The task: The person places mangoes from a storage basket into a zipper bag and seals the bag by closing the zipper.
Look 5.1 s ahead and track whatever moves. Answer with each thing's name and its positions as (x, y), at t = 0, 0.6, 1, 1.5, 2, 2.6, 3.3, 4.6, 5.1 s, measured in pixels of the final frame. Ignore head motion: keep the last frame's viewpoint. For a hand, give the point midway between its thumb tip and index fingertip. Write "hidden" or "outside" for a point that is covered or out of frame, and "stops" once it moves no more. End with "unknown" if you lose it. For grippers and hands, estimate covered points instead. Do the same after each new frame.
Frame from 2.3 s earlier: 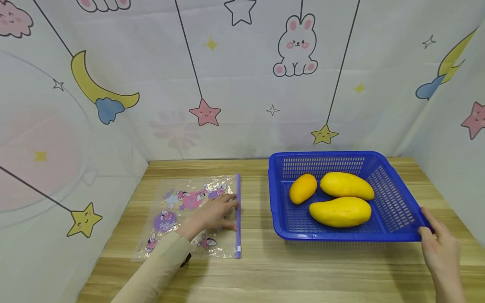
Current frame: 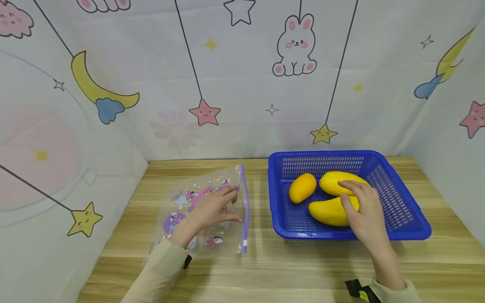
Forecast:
clear printed zipper bag: (202, 214) (208, 213) (211, 213) (214, 213) (216, 211) (219, 209) stops
left hand: (234, 212) (237, 211) (239, 211) (240, 209) (241, 202) (239, 201) (230, 198) (234, 194) (235, 195)
right hand: (334, 188) (297, 193) (280, 196) (263, 199) (253, 200) (251, 198) (257, 197) stops

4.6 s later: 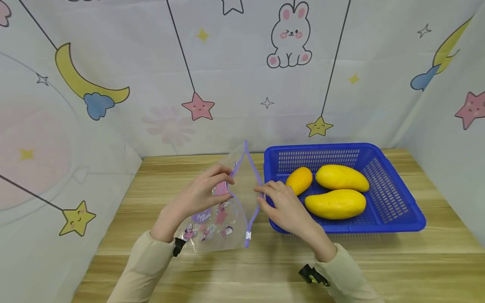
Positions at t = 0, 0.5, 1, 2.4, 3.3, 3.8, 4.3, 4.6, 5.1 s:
right hand: (251, 194) (251, 195) (262, 197) (298, 204) (312, 206) (313, 207) (313, 205) (313, 201) (313, 198)

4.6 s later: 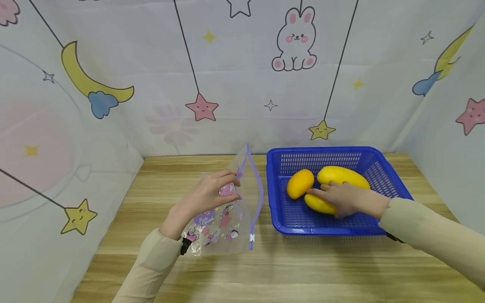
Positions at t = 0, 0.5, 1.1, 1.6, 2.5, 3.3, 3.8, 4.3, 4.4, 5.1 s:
clear printed zipper bag: (221, 209) (222, 209) (223, 209) (223, 210) (225, 210) (225, 210) (226, 211) (228, 212) (230, 212) (234, 212)
large yellow mango: (333, 202) (332, 201) (329, 197) (324, 193) (305, 186) (279, 176) (273, 176) (269, 179) (268, 180) (264, 187)
right hand: (315, 203) (315, 200) (315, 197) (310, 191) (297, 176) (277, 163) (270, 161) (265, 164) (264, 164) (259, 169)

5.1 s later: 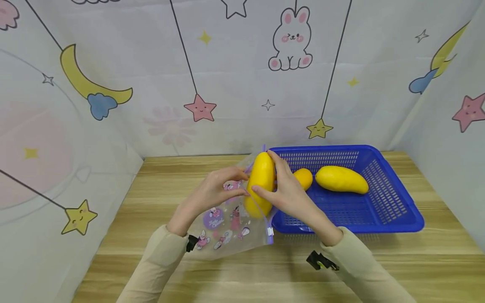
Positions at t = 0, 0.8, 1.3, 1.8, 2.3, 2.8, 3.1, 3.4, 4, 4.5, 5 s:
clear printed zipper bag: (231, 211) (233, 211) (239, 209) (242, 204) (240, 200) (235, 192) (234, 192) (236, 195) (237, 196) stops
large yellow mango: (260, 185) (255, 191) (239, 207) (237, 205) (233, 205) (227, 204) (226, 205) (227, 208) (227, 210) stops
left hand: (243, 188) (242, 184) (240, 183) (233, 179) (225, 173) (216, 162) (216, 161) (218, 165) (221, 166) (222, 169) (223, 170)
right hand: (256, 168) (253, 174) (253, 176) (269, 168) (287, 165) (293, 166) (292, 168) (290, 170) (288, 177) (287, 181) (287, 183)

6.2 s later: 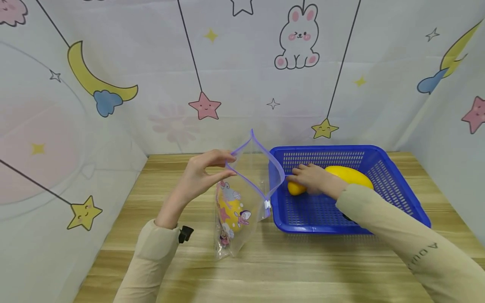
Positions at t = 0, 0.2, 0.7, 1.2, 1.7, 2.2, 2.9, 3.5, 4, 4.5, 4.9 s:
small orange-yellow mango: (299, 183) (300, 184) (301, 183) (304, 181) (306, 176) (306, 174) (306, 171) (301, 168) (292, 164) (274, 170) (266, 174)
right hand: (291, 183) (291, 183) (293, 185) (295, 182) (297, 176) (296, 173) (296, 170) (293, 164) (284, 161) (267, 163) (259, 165)

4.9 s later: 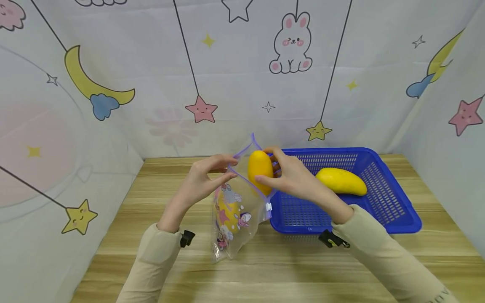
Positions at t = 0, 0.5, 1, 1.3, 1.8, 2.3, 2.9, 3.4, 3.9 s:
small orange-yellow mango: (261, 173) (258, 178) (258, 180) (244, 197) (242, 203) stops
right hand: (254, 166) (248, 170) (247, 169) (250, 169) (264, 164) (284, 159) (294, 160) (300, 163) (305, 164)

